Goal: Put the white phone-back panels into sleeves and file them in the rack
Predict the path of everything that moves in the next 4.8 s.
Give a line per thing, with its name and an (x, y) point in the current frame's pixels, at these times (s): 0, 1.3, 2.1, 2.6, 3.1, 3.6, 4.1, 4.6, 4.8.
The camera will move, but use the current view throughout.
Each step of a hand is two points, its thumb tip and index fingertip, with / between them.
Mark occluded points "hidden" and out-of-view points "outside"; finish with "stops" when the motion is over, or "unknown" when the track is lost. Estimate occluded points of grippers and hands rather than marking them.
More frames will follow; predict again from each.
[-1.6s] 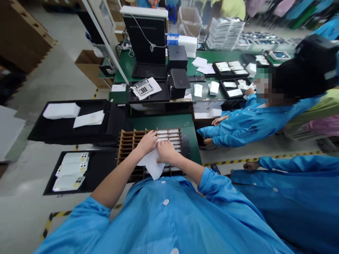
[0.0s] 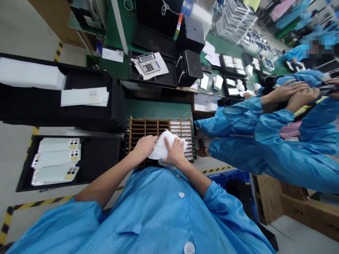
stack of white sleeves: (166, 146) (171, 155) hidden hidden (198, 105) (172, 108) (172, 110) stops
rubber band: hidden hidden (159, 142) (161, 142) (164, 142) (165, 141) (165, 142) (166, 141) (183, 133)
left hand: (153, 143)/(157, 143) (161, 132)/(163, 134) (159, 137)/(162, 135) (167, 137)/(168, 136) (163, 139)/(165, 136) (163, 140)/(165, 137) (163, 141)/(166, 137) (165, 138)/(166, 137) (182, 135)/(183, 135)
right hand: (161, 162)/(166, 137) (169, 163)/(168, 135) unknown

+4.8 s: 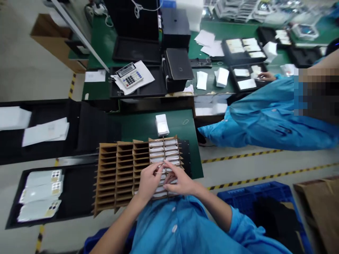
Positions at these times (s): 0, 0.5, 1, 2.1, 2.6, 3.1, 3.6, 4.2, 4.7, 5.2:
stack of white sleeves: (162, 124) (162, 124) (162, 124) (172, 110) (172, 179) stops
white sleeve: hidden hidden hidden hidden hidden (183, 172) (179, 220) (172, 188) (174, 176) (170, 195)
left hand: (161, 168)/(164, 165) (156, 164)/(155, 155) (154, 166)/(154, 156) (154, 166)/(154, 157) (170, 178)/(163, 163) (149, 202)/(151, 193) (174, 227)/(170, 200) (169, 179)/(162, 170) (176, 180)/(168, 168) (176, 186)/(181, 173)
right hand: (165, 187)/(162, 163) (194, 150)/(192, 149) (178, 129)/(178, 125) (172, 115)/(171, 111) (169, 183)/(174, 173) (183, 181)/(185, 182) (183, 242)/(183, 225) (180, 185)/(182, 179) (177, 179)/(178, 166) (176, 200)/(180, 178)

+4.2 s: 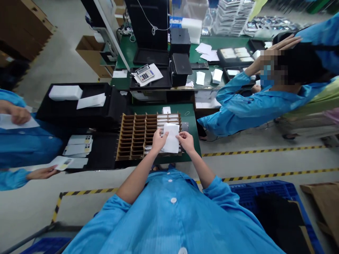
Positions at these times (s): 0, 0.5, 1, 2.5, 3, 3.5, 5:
left hand: (168, 132)/(164, 129) (173, 136)/(168, 130) (173, 135)/(177, 129) unknown
right hand: (176, 136)/(178, 136) (175, 135)/(176, 131) (172, 145)/(177, 138) (139, 170)/(149, 164) (139, 174)/(149, 167) (141, 171)/(148, 166) (122, 177)/(124, 172)

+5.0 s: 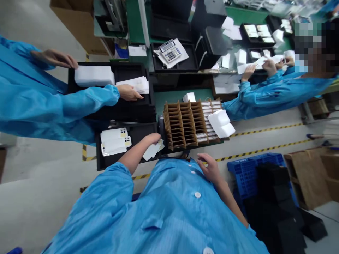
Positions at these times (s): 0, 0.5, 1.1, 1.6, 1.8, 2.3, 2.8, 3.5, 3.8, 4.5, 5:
white phone-back panel: hidden hidden hidden hidden (151, 152) (209, 154) (250, 143) (250, 139) (252, 142) (232, 143) (222, 141)
left hand: (154, 145)/(159, 142) (150, 144)/(154, 137) (155, 156)/(155, 140) (145, 147)/(148, 141) (152, 147)/(155, 147) (211, 144)/(212, 144) (228, 131)/(225, 131) (224, 131)/(224, 132) (226, 127)/(223, 127) (204, 137)/(203, 138) (211, 138)/(204, 138)
right hand: (198, 160)/(196, 156) (172, 158)/(171, 156) unknown

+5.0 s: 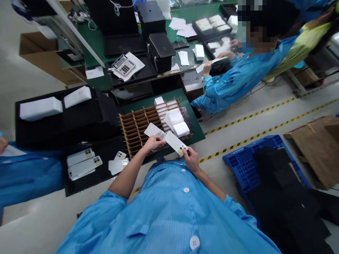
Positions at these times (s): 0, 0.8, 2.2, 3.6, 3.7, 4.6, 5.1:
white sleeve: (155, 132) (154, 129) (156, 129) (149, 163) (145, 168) (146, 139) (146, 139)
left hand: (167, 143)/(162, 144) (164, 136)/(164, 139) (166, 133)/(167, 136) (172, 154)/(172, 156) (169, 155)/(169, 157) (126, 172)/(124, 160) (121, 172)/(125, 161)
right hand: (183, 149)/(181, 150) (182, 148)/(180, 149) (184, 147)/(181, 146) (168, 154)/(168, 151) (166, 156)/(166, 154) (183, 138)/(185, 138) (172, 142)/(174, 142)

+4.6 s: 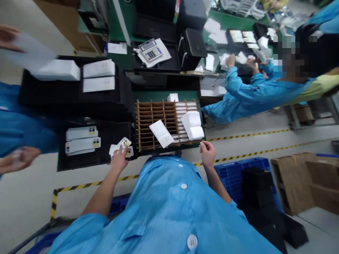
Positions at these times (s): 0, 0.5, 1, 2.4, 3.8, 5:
white phone-back panel: (121, 147) (122, 147) (121, 148) (131, 148) (221, 142) (187, 143)
white sleeve: hidden hidden hidden hidden (193, 125) (163, 132)
left hand: (128, 159)/(128, 147) (123, 159)/(128, 149) (131, 158)/(132, 150) (137, 150)/(133, 138) (195, 131)/(195, 131) (170, 139)/(170, 138)
right hand: (201, 142)/(201, 142) (190, 143)/(190, 144) (175, 152)/(174, 151) (162, 155)/(161, 150) (226, 152)/(221, 150) (194, 151)/(190, 148)

